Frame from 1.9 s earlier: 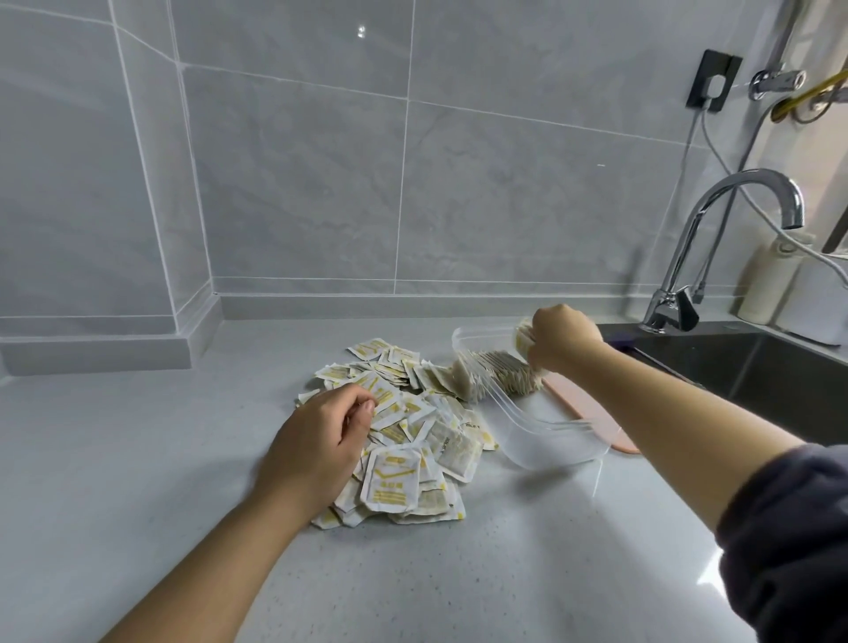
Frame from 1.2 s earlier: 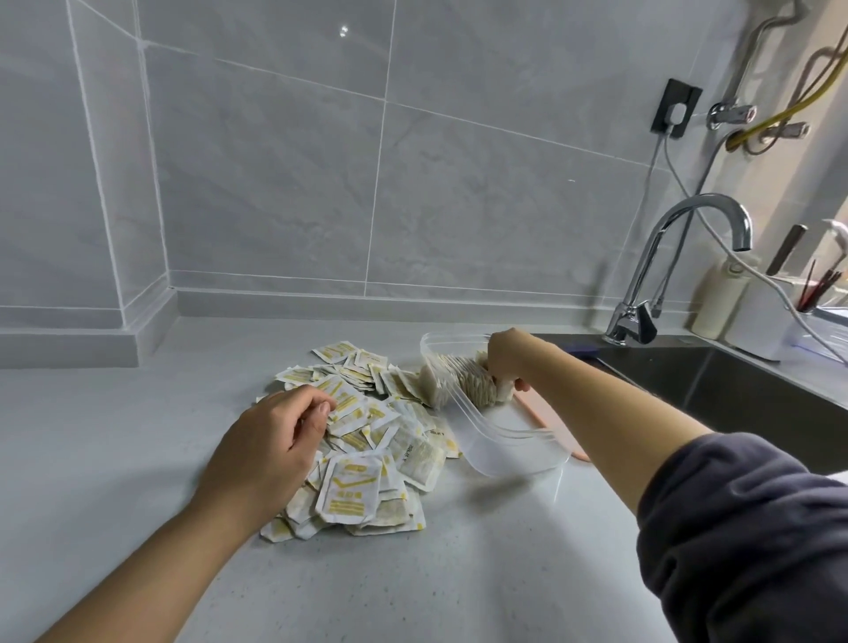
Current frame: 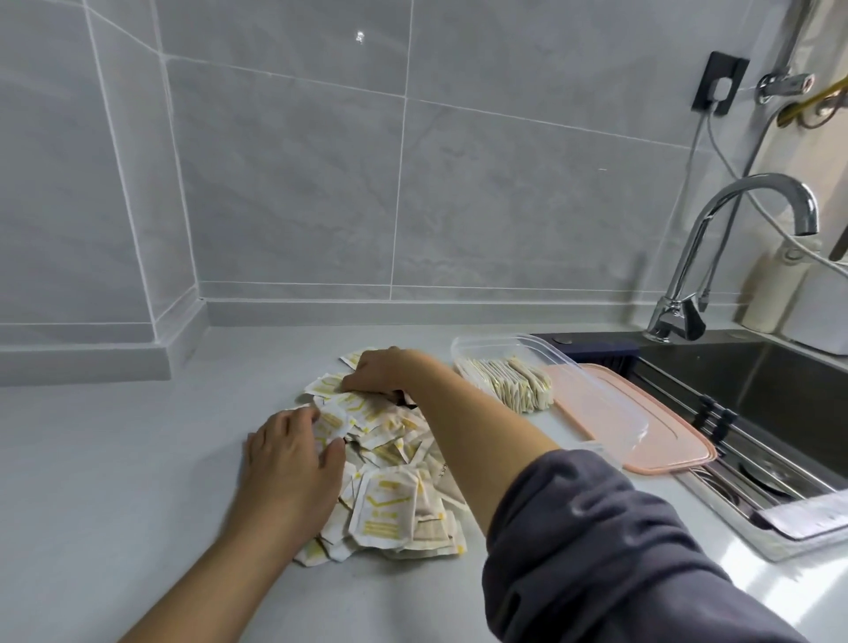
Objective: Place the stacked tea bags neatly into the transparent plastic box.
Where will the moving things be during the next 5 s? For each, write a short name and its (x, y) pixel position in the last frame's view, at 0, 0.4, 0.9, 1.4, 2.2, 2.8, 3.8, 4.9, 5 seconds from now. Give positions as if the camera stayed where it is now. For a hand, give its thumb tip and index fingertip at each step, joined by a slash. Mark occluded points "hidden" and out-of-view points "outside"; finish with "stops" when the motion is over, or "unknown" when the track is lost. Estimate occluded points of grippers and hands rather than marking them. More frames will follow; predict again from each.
stack of white and yellow tea bags: hidden (364, 381) (395, 394) (447, 380) (433, 410) (428, 398) (373, 403) (387, 407) (389, 409)
left hand: (339, 436)/(319, 415) (342, 441)/(325, 406) (357, 442)/(355, 416) (337, 402)/(336, 371) (385, 418)/(409, 428) (375, 424)/(379, 418) (365, 401)/(366, 387) (353, 394)/(372, 402) (356, 401)/(375, 408)
right hand: (338, 386)/(365, 387) (366, 388)/(358, 381) (410, 407)/(382, 370) (440, 372)/(432, 357) (425, 386)/(429, 372) (442, 364)/(436, 364) (385, 396)/(386, 410) (385, 408)/(386, 379) (388, 412)/(385, 386)

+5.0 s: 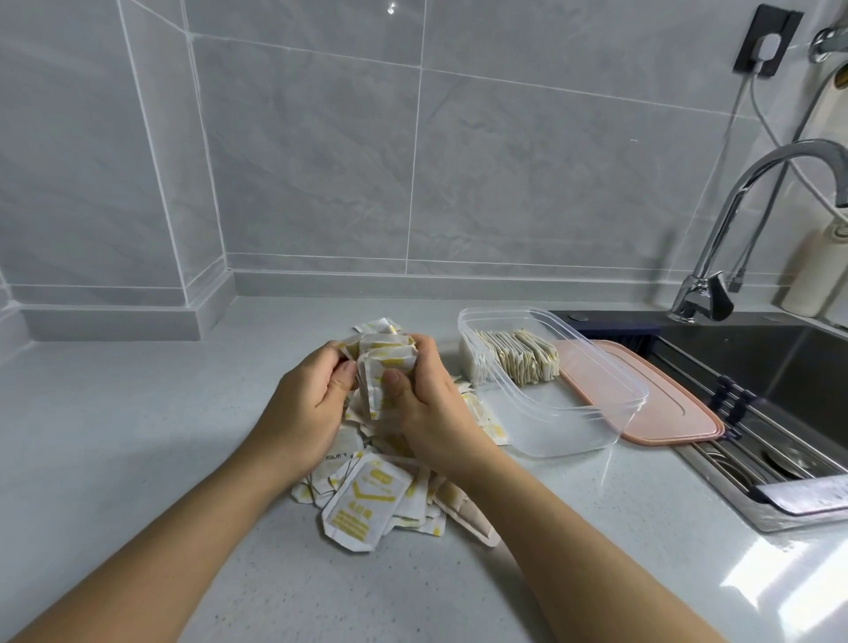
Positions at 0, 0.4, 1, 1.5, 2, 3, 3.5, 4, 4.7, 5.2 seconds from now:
stack of white and yellow tea bags: (384, 366) (389, 382) (387, 388) (448, 318) (518, 368) (498, 393) hidden hidden hidden hidden
single white and yellow tea bag: (375, 327) (375, 327) (375, 327) (375, 327) (375, 327) (375, 327) (367, 329) (370, 346) hidden hidden
left hand: (356, 359)/(373, 366) (380, 397)/(386, 382) (378, 393)/(382, 374) (359, 370)/(374, 367) (363, 386)/(378, 382) (340, 378)/(355, 376) (305, 381)/(317, 381) (306, 378)/(318, 379) (387, 436)/(347, 361) (368, 396)/(376, 387)
right hand: (386, 370)/(385, 347) (395, 398)/(404, 386) (391, 402)/(385, 382) (454, 320)/(450, 310) (514, 351)/(542, 368) (479, 299)/(470, 306) (363, 338)/(377, 323) (377, 338)/(385, 340) (409, 479)/(390, 377) (421, 405)/(409, 366)

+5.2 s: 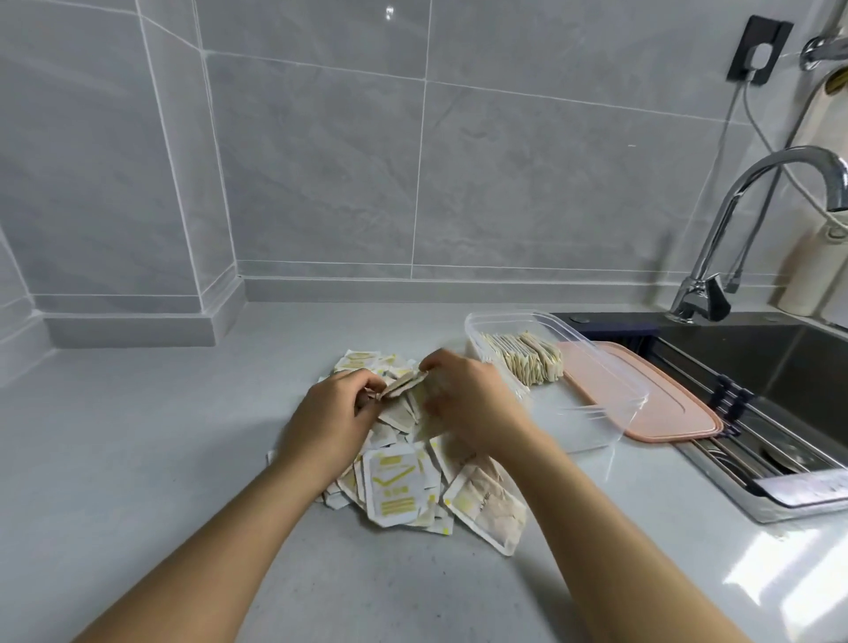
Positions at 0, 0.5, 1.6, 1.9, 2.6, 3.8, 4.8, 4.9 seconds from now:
stack of white and yellow tea bags: (404, 386) (417, 357) (403, 375) (406, 371) (397, 386) (406, 357) (525, 376) (525, 377)
left hand: (381, 398)/(389, 389) (351, 362)/(349, 365) (366, 373)/(359, 399) (396, 393)/(391, 370) (378, 388)/(380, 387) (357, 372)/(376, 372) (358, 390)/(378, 391) (359, 388)/(379, 390)
right hand: (432, 407)/(420, 369) (428, 362)/(427, 341) (416, 381)/(424, 342) (410, 378)/(419, 353) (412, 385)/(396, 363) (421, 366)/(416, 369) (514, 361)/(550, 374) (511, 360)/(547, 377)

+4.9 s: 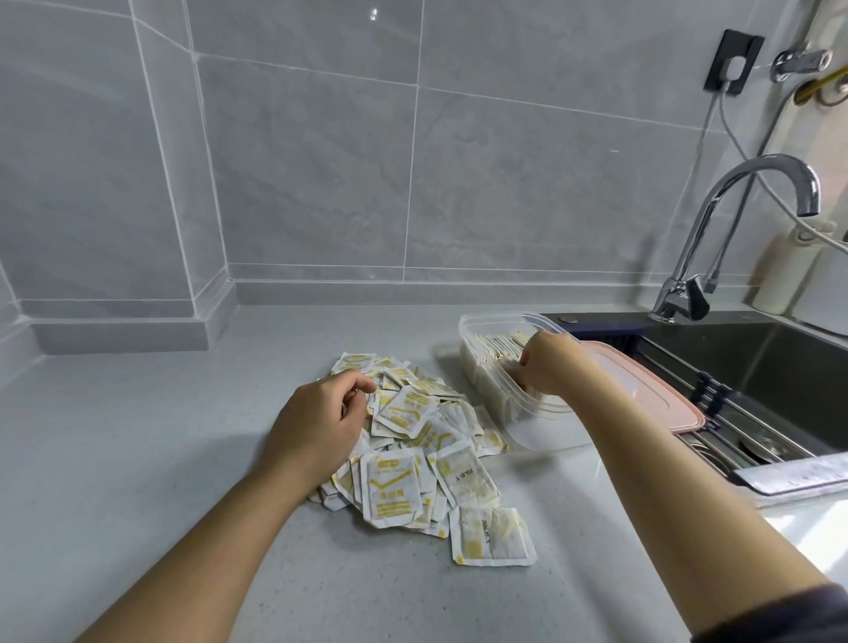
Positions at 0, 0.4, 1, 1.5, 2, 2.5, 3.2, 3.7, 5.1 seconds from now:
stack of white and yellow tea bags: (518, 377) (516, 378) (513, 393) hidden hidden hidden hidden hidden hidden
stack of white and yellow tea bags: hidden hidden hidden (397, 416) (414, 353) (431, 343) (387, 390) (396, 394) (390, 402)
left hand: (359, 389)/(378, 391) (382, 399)/(388, 394) (390, 539)/(406, 404) (399, 440)/(385, 404) (354, 373)/(358, 368) (380, 394)/(405, 395) (386, 369)/(382, 372) (380, 371)/(396, 390) (374, 376)/(385, 382)
right hand: (505, 360)/(540, 376) (521, 361)/(531, 376) (487, 552)/(416, 415) (430, 434)/(414, 402) (427, 366)/(446, 329) (442, 345)/(458, 323) (386, 404)/(404, 399) (407, 392)/(419, 404) (402, 404)/(398, 379)

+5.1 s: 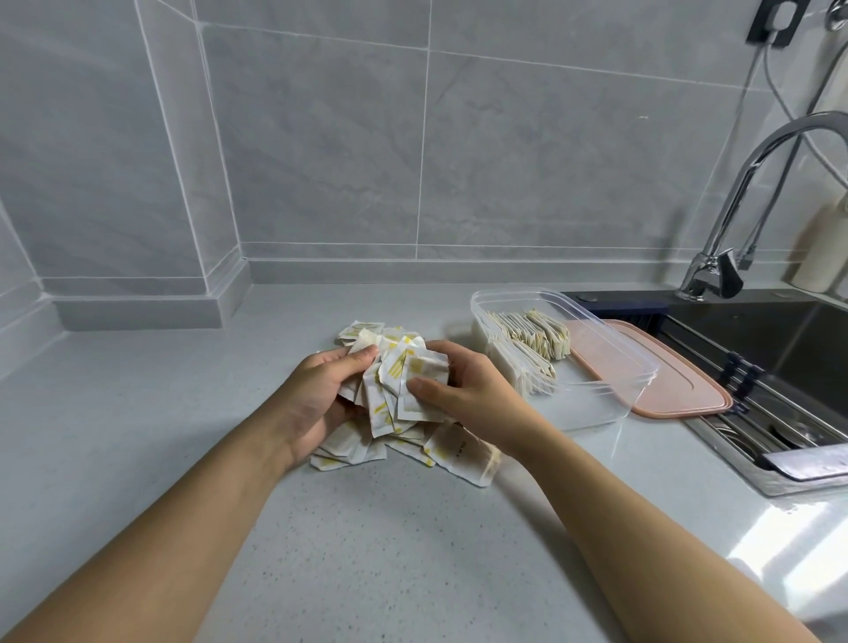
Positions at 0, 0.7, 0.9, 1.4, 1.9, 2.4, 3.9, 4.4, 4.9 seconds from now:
stack of white and yellow tea bags: (396, 378) (400, 373) (400, 364) (392, 359) (398, 356) (399, 360) (397, 370) (394, 372) (392, 378)
left hand: (379, 351)/(393, 358) (381, 349)/(401, 353) (388, 345)/(409, 352) (393, 357)/(407, 345) (370, 333)/(389, 338) (380, 330)/(399, 341) (369, 336)/(397, 344) (400, 353)/(418, 355) (390, 343)/(414, 359)
right hand: (409, 380)/(405, 356) (416, 369)/(421, 372) (421, 361)/(421, 361) (412, 363)/(404, 361) (421, 354)/(415, 344) (419, 363)/(418, 352) (413, 363)/(417, 356) (406, 362)/(412, 374) (406, 375)/(418, 386)

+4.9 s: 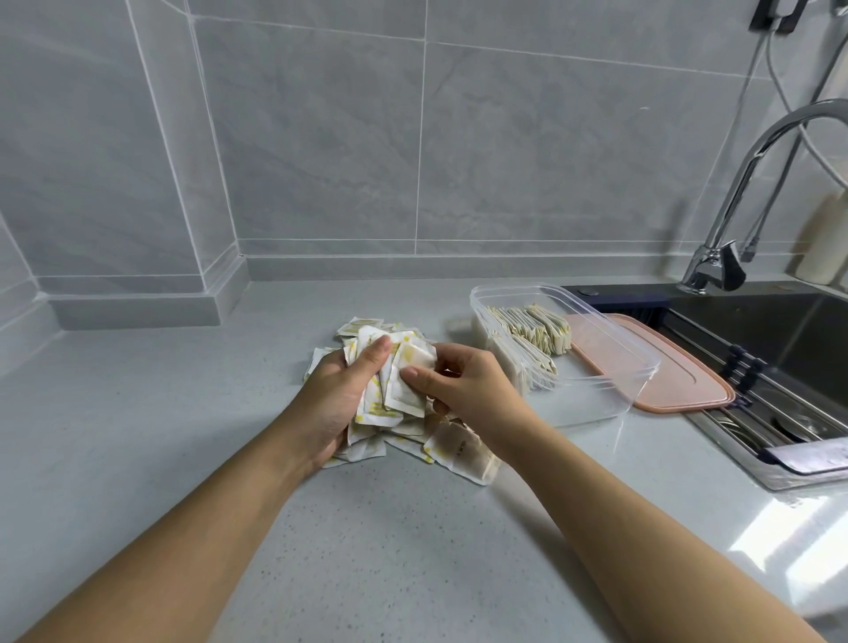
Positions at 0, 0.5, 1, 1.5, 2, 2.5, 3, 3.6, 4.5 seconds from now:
stack of white and yellow tea bags: (391, 374) (400, 374) (404, 372) (401, 368) (399, 367) (400, 375) (401, 358) (559, 303) (558, 359)
left hand: (388, 339)/(412, 355) (399, 330)/(398, 311) (402, 380)/(377, 386) (399, 388)/(396, 373) (393, 381)/(395, 369) (396, 377)/(386, 372) (392, 358)/(395, 353) (368, 349)/(384, 349) (365, 355)/(377, 357)
right hand: (404, 371)/(417, 382) (387, 379)/(395, 385) (406, 373)/(425, 378) (415, 379)/(407, 367) (413, 371)/(399, 356) (410, 386)/(407, 380) (409, 364)/(406, 355) (570, 297)/(591, 301) (540, 343)/(566, 360)

